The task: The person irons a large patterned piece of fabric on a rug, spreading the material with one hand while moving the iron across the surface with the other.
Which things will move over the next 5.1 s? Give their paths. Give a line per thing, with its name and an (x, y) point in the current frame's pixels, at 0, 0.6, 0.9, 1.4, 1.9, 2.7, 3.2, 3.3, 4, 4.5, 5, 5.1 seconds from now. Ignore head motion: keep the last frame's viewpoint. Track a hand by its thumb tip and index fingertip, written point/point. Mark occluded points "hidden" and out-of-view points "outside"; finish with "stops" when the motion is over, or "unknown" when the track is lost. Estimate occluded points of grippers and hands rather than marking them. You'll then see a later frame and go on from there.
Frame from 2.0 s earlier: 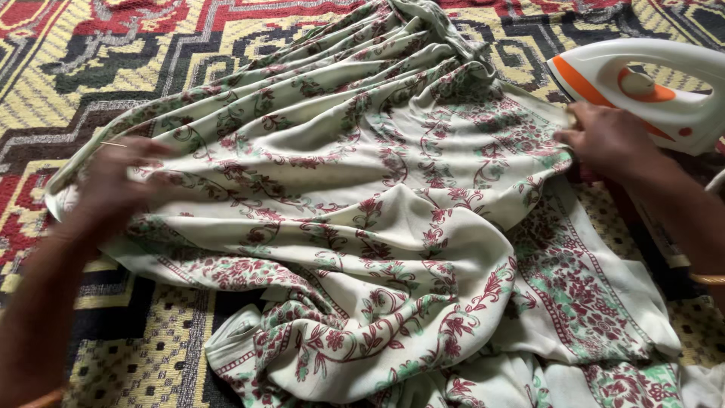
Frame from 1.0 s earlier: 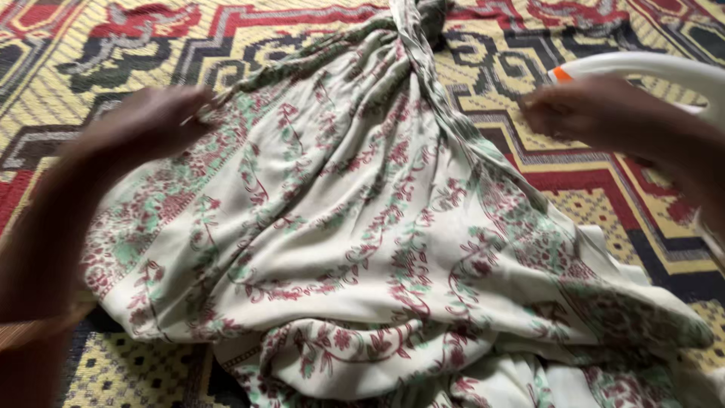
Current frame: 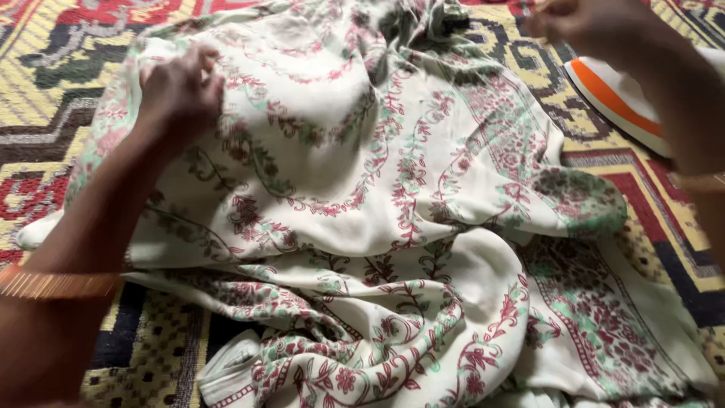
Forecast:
white floral-print fabric: (362, 210) (366, 232) (350, 231) (360, 259) (330, 210) (338, 213) (341, 200) (336, 201) (367, 264) (316, 218) (350, 218) (353, 219)
white and orange electric iron: (629, 104) (629, 104) (629, 104) (629, 104) (629, 104) (629, 104) (629, 104) (629, 104) (629, 104) (629, 104) (629, 104) outside
left hand: (218, 76)/(221, 66) (250, 275)/(249, 268) (165, 373)/(218, 348) (432, 251)/(457, 204) (574, 342)/(580, 279) (575, 362)/(615, 299) (618, 236)/(612, 237) (623, 224)/(639, 217) (535, 158)/(530, 144) (505, 65)/(516, 50) (633, 387)/(670, 303) (605, 294)/(621, 242)
right hand: (546, 25)/(542, 33) (624, 244)/(602, 214) (675, 299)/(644, 283) (584, 95)/(576, 64) (499, 65)/(498, 65) (586, 131)/(585, 140) (675, 314)/(653, 265) (682, 299)/(668, 259) (656, 327)/(633, 280) (661, 326)/(639, 292) outside/(722, 102) (706, 82)/(713, 61)

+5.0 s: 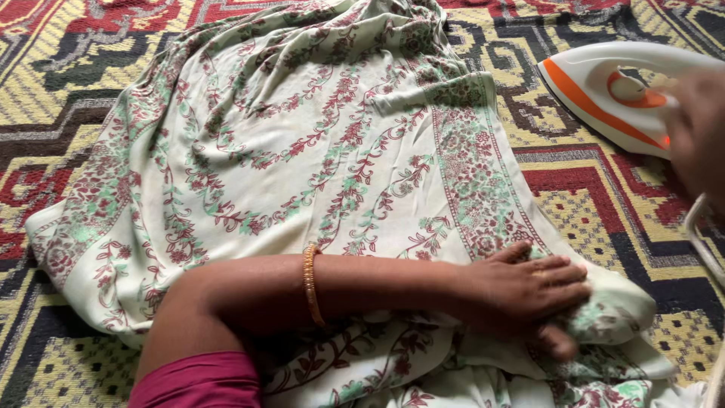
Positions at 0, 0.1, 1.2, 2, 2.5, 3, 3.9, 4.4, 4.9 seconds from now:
white floral-print fabric: (323, 210) (325, 211) (316, 237) (309, 237) (314, 217) (313, 221) (313, 221) (315, 225) (310, 219)
white and orange electric iron: (629, 100) (620, 102) (463, 196) (415, 223) (391, 131) (363, 133) (424, 241) (341, 173) (345, 102)
left hand: (565, 361)/(600, 283) (544, 276)/(563, 227) (247, 158)/(226, 131) (247, 155)/(228, 128) (247, 154)/(227, 127) (244, 149)/(227, 124) (241, 150)/(225, 124) (231, 147)/(216, 123) (230, 147)/(216, 124)
right hand: (670, 115)/(657, 95) (646, 77)/(653, 58) (486, 171)/(482, 128) (440, 203)/(412, 166) (414, 113)/(415, 91) (382, 132)/(367, 86) (465, 238)/(464, 201) (368, 155)/(358, 139) (360, 94)/(359, 56)

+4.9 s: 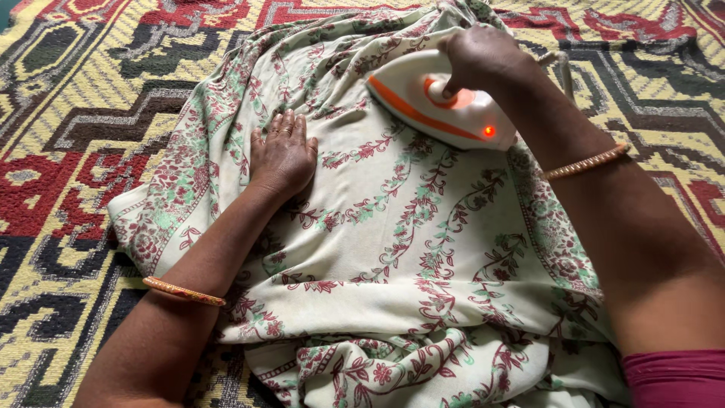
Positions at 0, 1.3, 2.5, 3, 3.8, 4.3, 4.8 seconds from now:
white and orange electric iron: (442, 102) (438, 112) (425, 99) (515, 140) (459, 169) (511, 249) (528, 247)
left hand: (313, 139)/(298, 114) (314, 138)/(297, 112) (329, 147)/(324, 118) stops
right hand: (446, 96)/(448, 58) (441, 109)/(441, 74) (428, 96)/(426, 56) (517, 140)/(504, 92) (461, 164)/(454, 134) (511, 254)/(507, 220) (529, 245)/(516, 206)

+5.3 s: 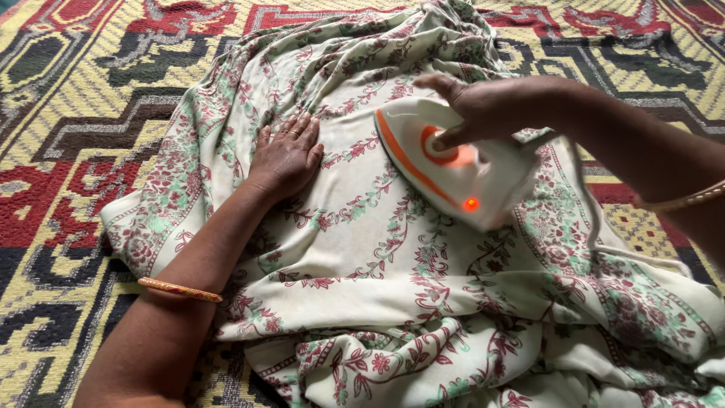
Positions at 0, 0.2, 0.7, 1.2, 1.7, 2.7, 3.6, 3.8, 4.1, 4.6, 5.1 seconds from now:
white floral-print fabric: (368, 215) (354, 218) (369, 215) (376, 217) (376, 218) (386, 215) (384, 221) (384, 221) (389, 222) (393, 211) (344, 200)
white and orange electric iron: (453, 162) (427, 207) (440, 150) (568, 185) (603, 199) (549, 82) (634, 249) (594, 198) (534, 110) (587, 208) (693, 352)
left hand: (319, 146)/(314, 119) (319, 144)/(314, 116) (320, 146)/(315, 118) (319, 144)/(314, 116) (319, 144)/(315, 116) (302, 139)/(298, 132) (299, 146)/(293, 130) (301, 145)/(294, 130) (301, 141)/(296, 131) (326, 119)/(329, 115) (579, 154)/(596, 154)
right hand: (439, 151)/(425, 85) (412, 182)/(400, 130) (426, 116)/(401, 76) (572, 151)/(545, 112) (596, 166)/(578, 121) (548, 60)/(550, 39) (640, 243)/(599, 163) (610, 187)/(585, 135) (536, 94)/(524, 39) (591, 195)/(568, 139) outside/(701, 305)

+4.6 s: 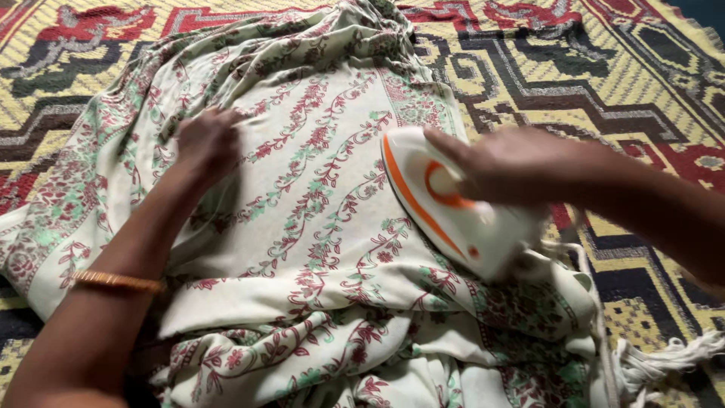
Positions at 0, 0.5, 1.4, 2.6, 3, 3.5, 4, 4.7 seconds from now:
white floral-print fabric: (312, 215) (261, 207) (259, 199) (266, 203) (329, 216) (307, 211) (300, 224) (292, 217)
white and orange electric iron: (455, 202) (574, 331) (576, 316) (545, 231) (474, 118) (469, 115) (557, 246) (422, 80)
left hand: (232, 127)/(237, 123) (479, 151)/(496, 150) (492, 185)/(492, 178) (434, 59)/(432, 50) (425, 38)/(429, 25) (282, 162)/(268, 134) (270, 167)/(250, 139) (233, 146)/(212, 128)
right hand: (453, 189)/(438, 137) (634, 362)/(578, 286) (616, 337)/(579, 265) (550, 222)/(534, 157) (463, 98)/(471, 76) (461, 96)/(459, 56) (555, 250)/(545, 178) (430, 63)/(425, 37)

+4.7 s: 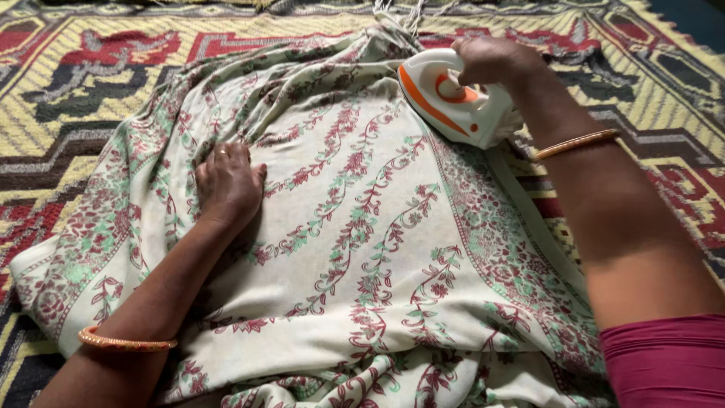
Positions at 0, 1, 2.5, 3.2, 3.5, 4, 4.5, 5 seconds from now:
white floral-print fabric: (323, 238) (336, 248) (324, 239) (328, 250) (327, 245) (327, 243) (327, 244) (316, 259)
white and orange electric iron: (455, 97) (524, 204) (472, 113) (354, 117) (382, 106) (440, 101) (354, 116) (400, 211)
left hand: (264, 167)/(242, 147) (306, 184)/(294, 158) (248, 162)/(220, 142) (265, 163)/(250, 139) (262, 158)/(265, 146) (260, 161)/(250, 140) stops
right hand: (465, 81)/(459, 54) (535, 191)/(540, 168) (467, 90)/(470, 68) (357, 103)/(354, 83) (378, 83)/(381, 57) (438, 89)/(445, 64) (353, 96)/(342, 76) (400, 193)/(375, 175)

